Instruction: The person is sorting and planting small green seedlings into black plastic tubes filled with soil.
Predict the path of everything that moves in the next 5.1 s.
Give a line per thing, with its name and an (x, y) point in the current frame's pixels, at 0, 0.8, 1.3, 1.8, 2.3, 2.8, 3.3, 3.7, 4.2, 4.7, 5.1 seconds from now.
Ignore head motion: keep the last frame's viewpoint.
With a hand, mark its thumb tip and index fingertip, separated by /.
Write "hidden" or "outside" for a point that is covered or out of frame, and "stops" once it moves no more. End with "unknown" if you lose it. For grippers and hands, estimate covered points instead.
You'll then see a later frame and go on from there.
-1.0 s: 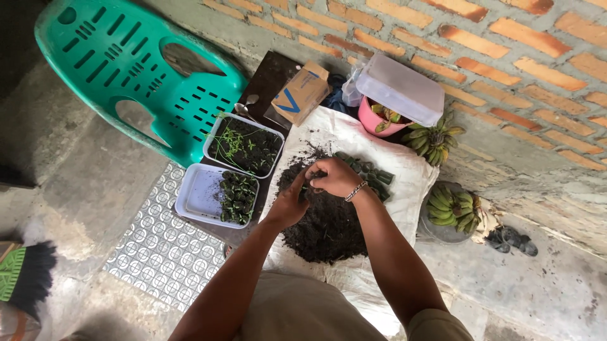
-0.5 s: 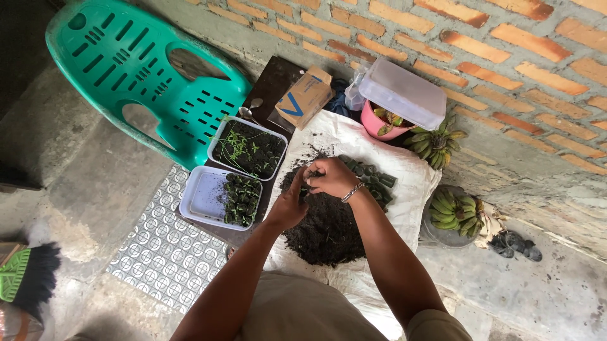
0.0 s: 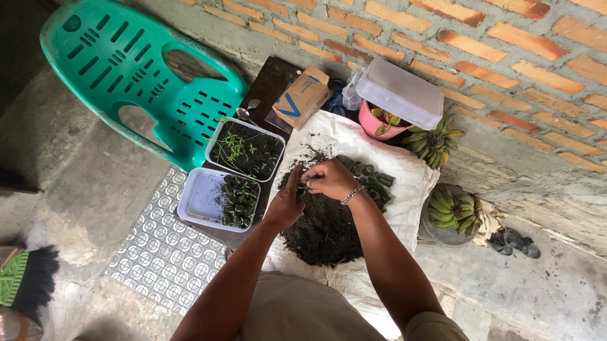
small dark planting tube: (302, 189) (300, 191) (299, 186) (301, 187) (305, 187) (304, 183) (310, 180) (311, 184) (302, 185) (225, 198) (217, 198)
left hand: (300, 204)/(297, 162) (299, 200)/(288, 160) (301, 195)/(299, 165) (304, 196)/(300, 174) (307, 197)/(303, 178) (311, 187)/(304, 167) (317, 190)/(307, 167) (320, 191)/(312, 172) (312, 194)/(298, 173) (236, 200)/(228, 190) (225, 200)/(221, 189)
right hand: (308, 184)/(304, 180) (300, 193)/(300, 183) (305, 184)/(305, 179) (312, 177)/(305, 175) (313, 174)/(305, 174) (325, 192)/(305, 172) (322, 176)/(320, 168) (319, 176)/(318, 172) (329, 175)/(328, 169) (306, 223)/(308, 216) (298, 217)/(300, 213)

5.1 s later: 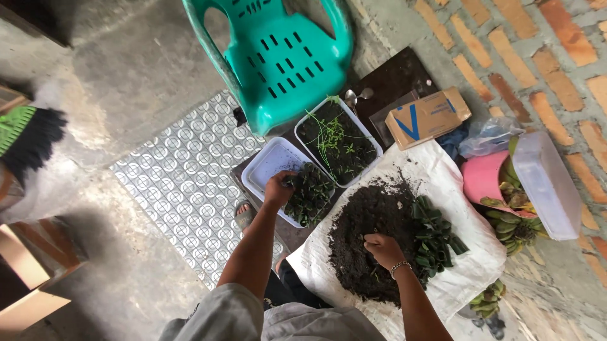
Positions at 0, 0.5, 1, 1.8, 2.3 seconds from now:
small dark planting tube: hidden hidden hidden (433, 233) (398, 241)
left hand: (295, 188)/(295, 174) (289, 180)/(290, 168) (279, 182)/(281, 165) (399, 236)/(403, 227) (400, 251)/(402, 232)
right hand: (366, 243)/(365, 236) (351, 226)/(352, 221) (361, 227)/(359, 223) (427, 230)/(433, 228) (411, 250)/(411, 243)

